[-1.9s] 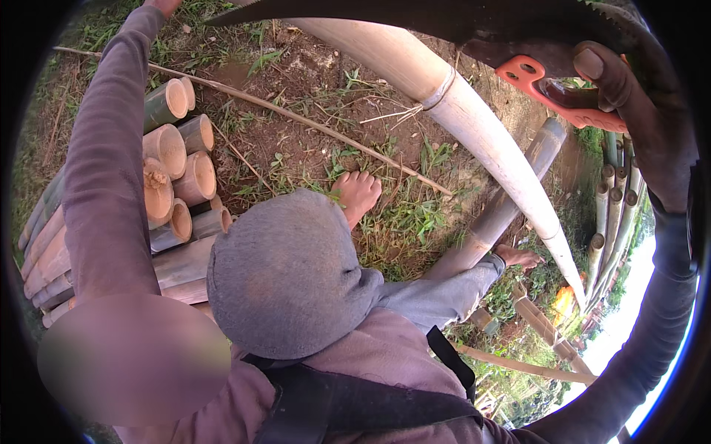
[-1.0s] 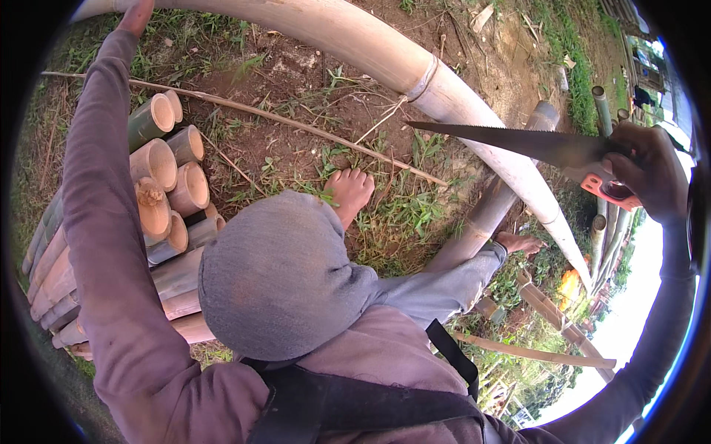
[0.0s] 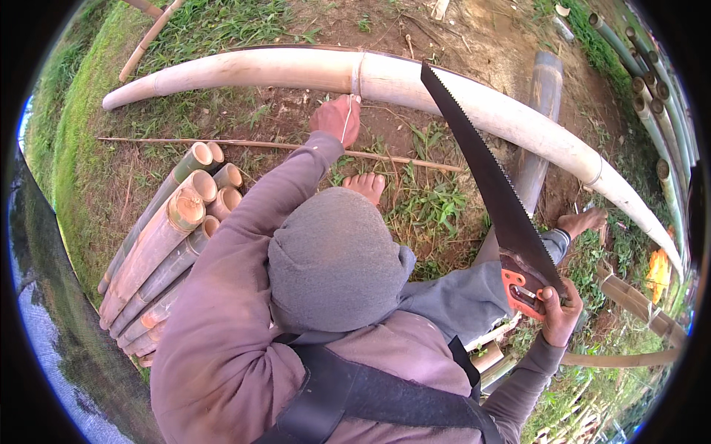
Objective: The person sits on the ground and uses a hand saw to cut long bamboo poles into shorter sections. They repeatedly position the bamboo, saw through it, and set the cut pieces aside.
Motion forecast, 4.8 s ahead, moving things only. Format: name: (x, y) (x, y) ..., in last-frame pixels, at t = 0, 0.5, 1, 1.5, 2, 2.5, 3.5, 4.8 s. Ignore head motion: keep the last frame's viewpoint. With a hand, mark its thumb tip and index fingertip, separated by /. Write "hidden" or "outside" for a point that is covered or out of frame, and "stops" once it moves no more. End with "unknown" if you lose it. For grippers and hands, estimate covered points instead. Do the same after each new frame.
hand saw with orange handle: (500, 202) (465, 124) (401, 80) (385, 79) (380, 78) (415, 87) (296, 34) (324, 3)
long pale bamboo pole: (364, 75) (363, 75) (372, 65) (364, 66) (363, 63) (366, 84) (378, 71) (403, 69)
left hand: (357, 101)/(348, 110) (308, 102)/(299, 60) (296, 84)/(310, 41) (295, 86)/(301, 44) (292, 84)/(303, 42) (244, 59)/(227, 43) (243, 53)/(246, 43) (187, 52)/(198, 48)
right hand: (544, 288)/(550, 278) (480, 222)/(484, 211) (409, 144)/(412, 142) (407, 141)/(410, 138) (394, 135)/(395, 134) (504, 140)/(503, 102) outside outside

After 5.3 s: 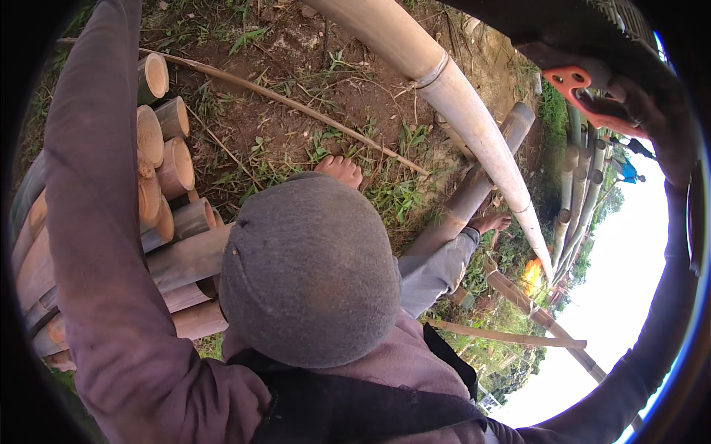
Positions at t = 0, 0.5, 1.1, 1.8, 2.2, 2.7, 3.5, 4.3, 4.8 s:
hand saw with orange handle: (544, 31) (507, 127) (470, 179) (472, 154) (437, 73) (478, 118) (434, 77) (437, 83) (411, 80)
long pale bamboo pole: (437, 73) (441, 84) (485, 97) (492, 106) (499, 100) (486, 91) (493, 90) (495, 83) (495, 91)
right hand: (594, 116)/(590, 100) (585, 180)/(585, 155) (460, 244)/(457, 239) (455, 213)/(452, 205) (422, 132)/(414, 126) (446, 148)/(438, 139) (416, 138)/(410, 133) (428, 135)/(417, 131) (411, 140)/(403, 134)

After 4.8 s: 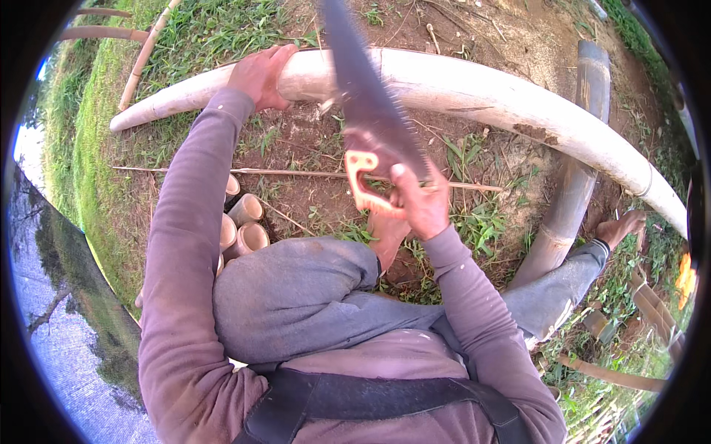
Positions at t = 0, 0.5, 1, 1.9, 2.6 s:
hand saw with orange handle: (373, 109) (511, 95) (537, 129) (545, 243) (545, 243)
long pale bamboo pole: (380, 77) (365, 80) (591, 388) stops
left hand: (286, 99)/(293, 45) (294, 105)/(290, 53) (329, 142)/(317, 84) (476, 231)/(508, 215) (463, 212)/(472, 178)
right hand: (409, 169)/(409, 164) (508, 181)/(505, 172) (522, 234)/(518, 225) (481, 280)/(515, 203) (516, 218)/(503, 201)

